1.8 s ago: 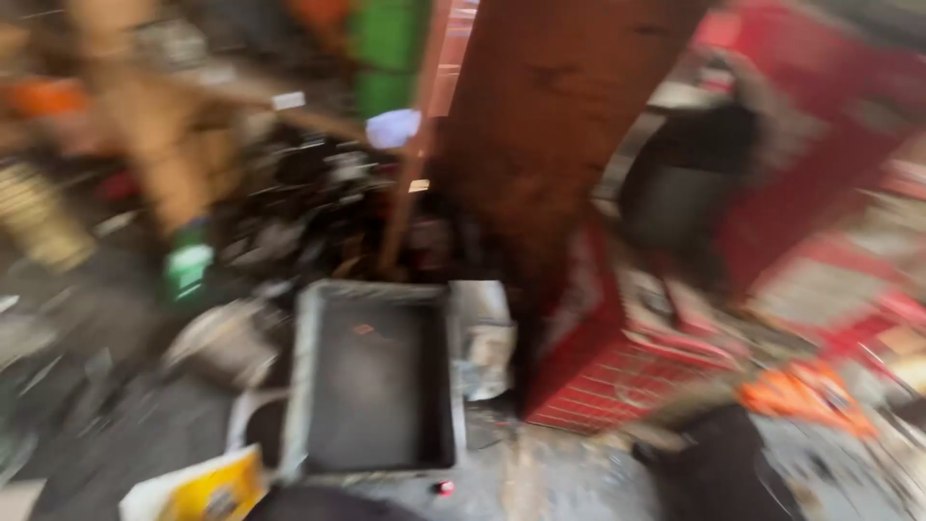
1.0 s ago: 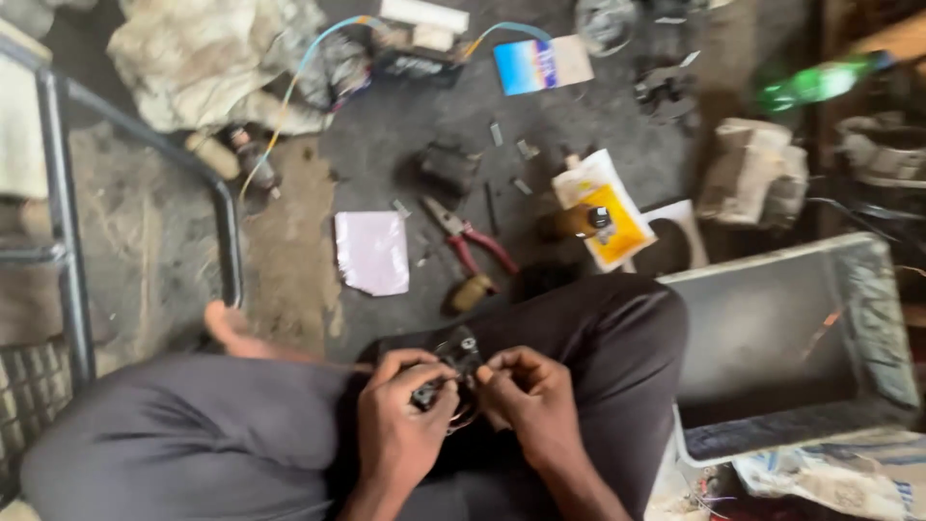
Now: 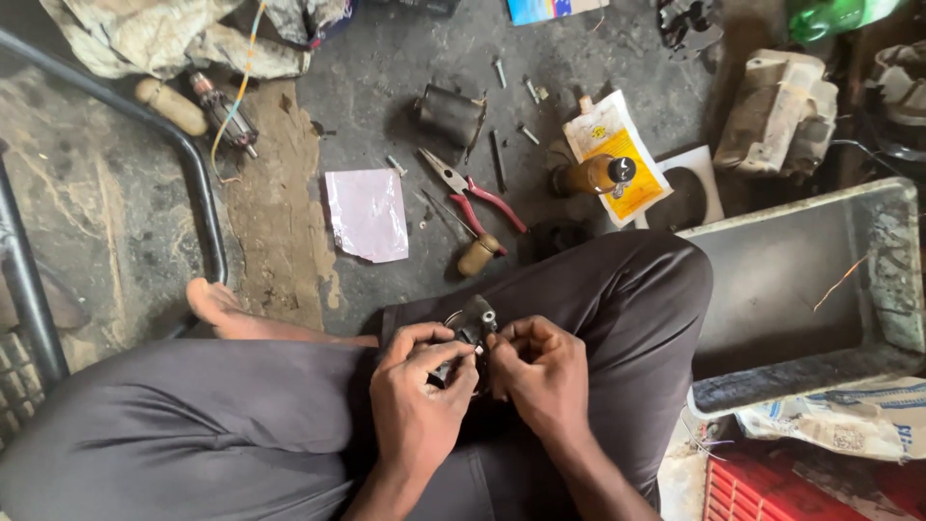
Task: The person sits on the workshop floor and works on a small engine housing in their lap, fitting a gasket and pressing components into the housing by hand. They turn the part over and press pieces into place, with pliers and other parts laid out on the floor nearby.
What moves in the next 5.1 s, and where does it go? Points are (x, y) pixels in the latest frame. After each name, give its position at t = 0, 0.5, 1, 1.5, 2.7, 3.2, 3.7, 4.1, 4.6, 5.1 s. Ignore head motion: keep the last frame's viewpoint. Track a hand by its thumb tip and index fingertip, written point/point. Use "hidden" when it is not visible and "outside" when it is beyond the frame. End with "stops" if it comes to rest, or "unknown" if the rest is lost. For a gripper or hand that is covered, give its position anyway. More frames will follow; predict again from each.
small folded dark sandpaper strip: (492, 355) (500, 367) (484, 364) (485, 365) (501, 367) (522, 361) (486, 360) (487, 358) (492, 371) (493, 369)
right hand: (494, 339)/(498, 346) (498, 350)/(503, 358) (487, 355)/(491, 362) (488, 355)/(492, 365) (511, 350)/(509, 353) (526, 340)/(529, 340) (493, 354)/(497, 358) (489, 353)/(495, 353) (494, 359)/(500, 360) (493, 359)/(500, 361)

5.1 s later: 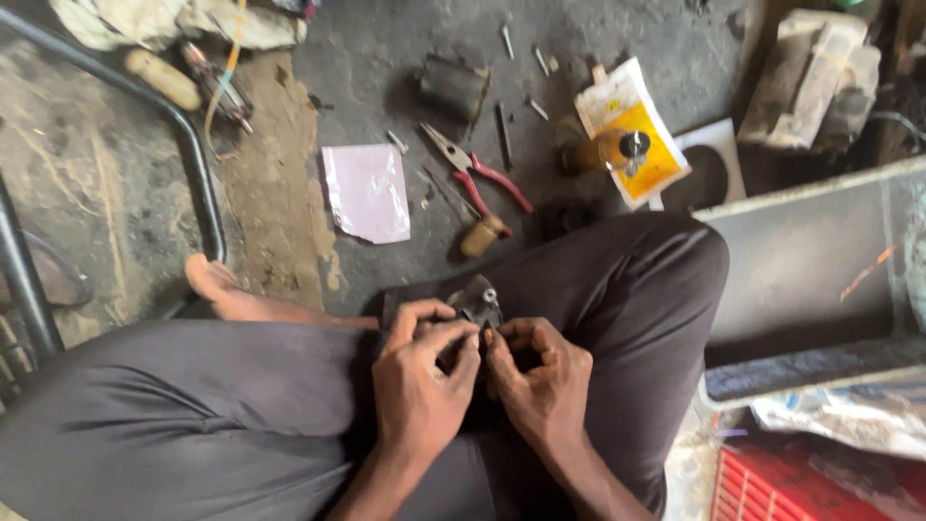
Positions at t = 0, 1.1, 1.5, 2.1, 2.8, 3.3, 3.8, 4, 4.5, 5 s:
small dark metal engine housing: (469, 321) (467, 325) (465, 328) (465, 332) (477, 337) (504, 355) (490, 349) (489, 350) (487, 356) (493, 358)
small folded dark sandpaper strip: (489, 342) (486, 335) (485, 341) (515, 348) (585, 359) (626, 381) (523, 366) (516, 365) (523, 371) (569, 385)
left hand: (471, 342)/(469, 326) (470, 342)/(466, 327) (468, 340)/(465, 326) (463, 340)/(458, 320) (476, 342)/(468, 327) (501, 367)/(492, 346) (497, 371)/(487, 350) stops
right hand: (489, 331)/(497, 333) (488, 332)/(499, 332) (486, 333)/(497, 330) (519, 340)/(522, 342) (597, 337)/(584, 334) (632, 366)/(617, 367) (527, 366)/(531, 368) (516, 361)/(523, 366) (535, 361)/(540, 359) (601, 393)/(598, 384)

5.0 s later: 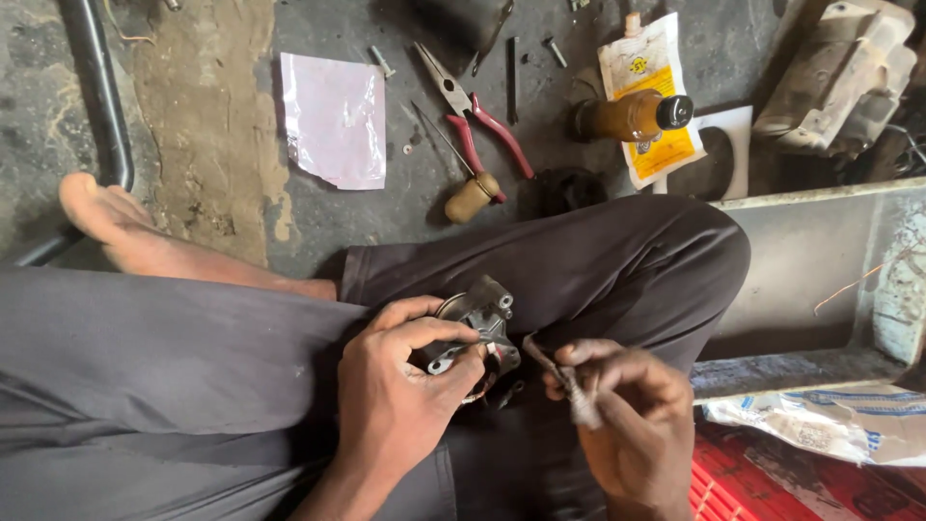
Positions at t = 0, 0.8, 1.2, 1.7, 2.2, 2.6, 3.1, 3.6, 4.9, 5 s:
small folded dark sandpaper strip: (558, 376) (508, 361) (506, 346) (498, 341) (506, 353) (495, 346) (500, 358) (498, 353) (496, 361) (496, 349)
right hand: (596, 389)/(593, 379) (509, 372)/(511, 342) (508, 360)/(512, 332) (501, 356)/(505, 339) (506, 360)/(511, 343) (500, 357)/(502, 346) stops

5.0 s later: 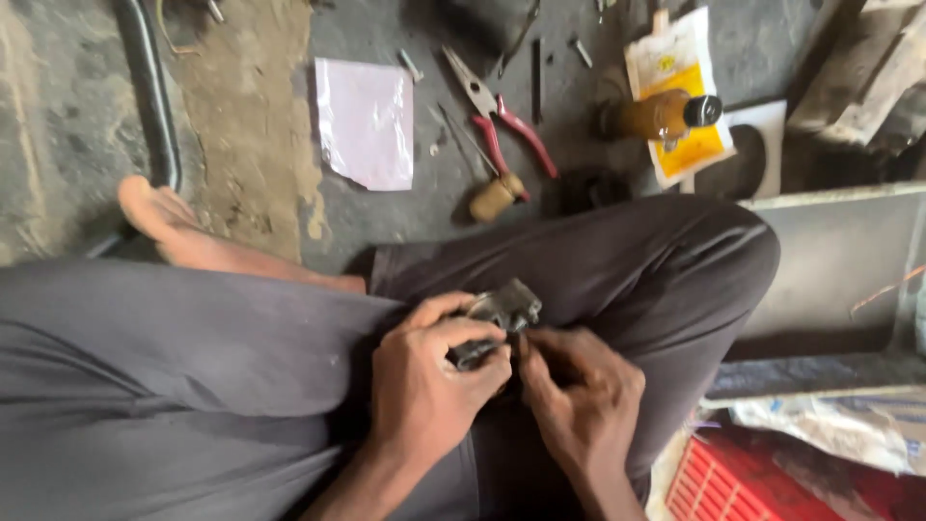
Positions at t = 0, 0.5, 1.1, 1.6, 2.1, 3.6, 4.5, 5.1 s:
left hand: (501, 352)/(492, 330) (501, 353)/(492, 328) (500, 354)/(490, 326) (500, 357)/(491, 329) (500, 358)/(491, 331) (503, 363)/(501, 347) (504, 365)/(503, 349) (509, 368)/(511, 349)

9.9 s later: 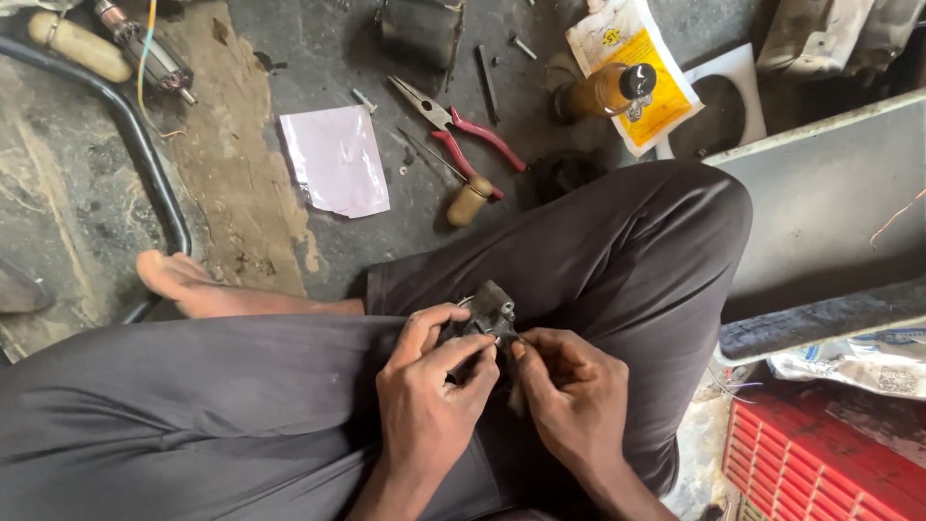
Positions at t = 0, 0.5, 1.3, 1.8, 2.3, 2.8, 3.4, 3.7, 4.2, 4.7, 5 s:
small dark metal engine housing: (477, 327) (480, 330) (478, 330) (478, 333) (478, 332) (479, 333) (476, 330) (478, 331) (478, 350) (489, 354) (498, 362)
small folded dark sandpaper strip: (512, 350) (506, 357) (506, 354) (506, 359) (505, 357) (509, 351) (508, 354) (506, 347) (554, 368) (606, 389) (631, 399)
left hand: (490, 352)/(486, 335) (489, 353)/(485, 333) (491, 358)/(487, 338) (490, 356)/(486, 336) (491, 359)/(486, 338) (488, 359)/(485, 339) (491, 355)/(485, 337) (491, 358)/(487, 339) (475, 353)/(474, 331) (469, 362)/(469, 341) (476, 371)/(475, 350)
right hand: (520, 345)/(518, 342) (513, 341)/(514, 334) (513, 342)/(516, 338) (514, 344)/(512, 344) (510, 344)/(511, 341) (514, 344)/(514, 342) (515, 339)/(515, 337) (517, 342)/(516, 341) (562, 334)/(560, 326) (587, 360)/(593, 332) (620, 396)/(638, 367)

